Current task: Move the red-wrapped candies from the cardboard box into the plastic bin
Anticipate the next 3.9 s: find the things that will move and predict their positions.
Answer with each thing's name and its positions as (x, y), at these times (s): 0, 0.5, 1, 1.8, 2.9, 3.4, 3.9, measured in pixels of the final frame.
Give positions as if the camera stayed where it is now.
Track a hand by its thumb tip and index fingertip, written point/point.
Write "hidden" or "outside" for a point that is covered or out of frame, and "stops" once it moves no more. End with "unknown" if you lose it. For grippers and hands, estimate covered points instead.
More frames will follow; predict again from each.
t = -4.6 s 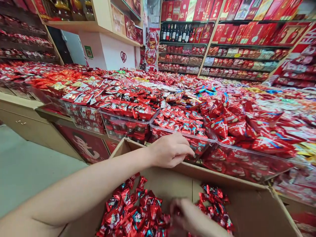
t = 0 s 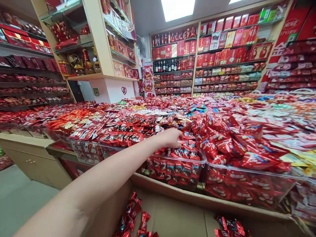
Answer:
red-wrapped candy: hidden hidden hidden (190, 226) (160, 131) hidden hidden
left hand: (181, 144)/(182, 140) (182, 146)/(182, 141) (183, 142)/(187, 140) outside/(200, 207) (160, 137)/(161, 133) (158, 139)/(159, 136) (187, 192)/(199, 188)

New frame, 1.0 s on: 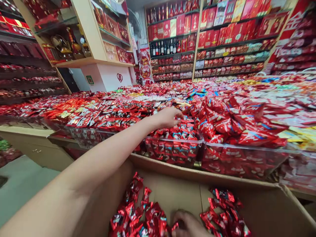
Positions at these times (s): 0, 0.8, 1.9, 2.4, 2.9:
red-wrapped candy: hidden (184, 195) (157, 115) hidden hidden
left hand: (180, 124)/(183, 122) (182, 206)/(193, 180) (156, 121)/(158, 117) (154, 123)/(156, 120) (180, 167)/(193, 163)

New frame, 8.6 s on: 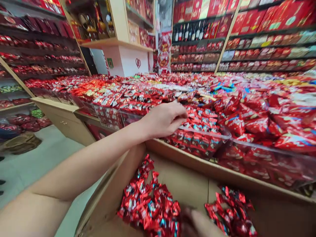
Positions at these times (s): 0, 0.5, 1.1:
left hand: (183, 124)/(186, 124) (185, 186)/(185, 188) (188, 202)/(194, 197)

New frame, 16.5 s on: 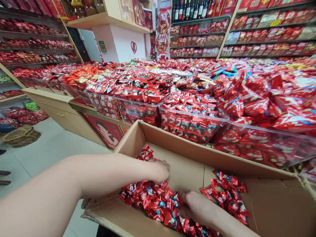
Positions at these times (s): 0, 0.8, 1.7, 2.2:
red-wrapped candy: hidden (194, 165) (167, 103) (166, 103)
left hand: (162, 185)/(164, 182) (189, 155)/(194, 150) (161, 103)/(165, 106) (162, 100)/(165, 102)
right hand: (185, 208)/(186, 210) (200, 164)/(198, 166) (170, 102)/(170, 106) (169, 105)/(169, 108)

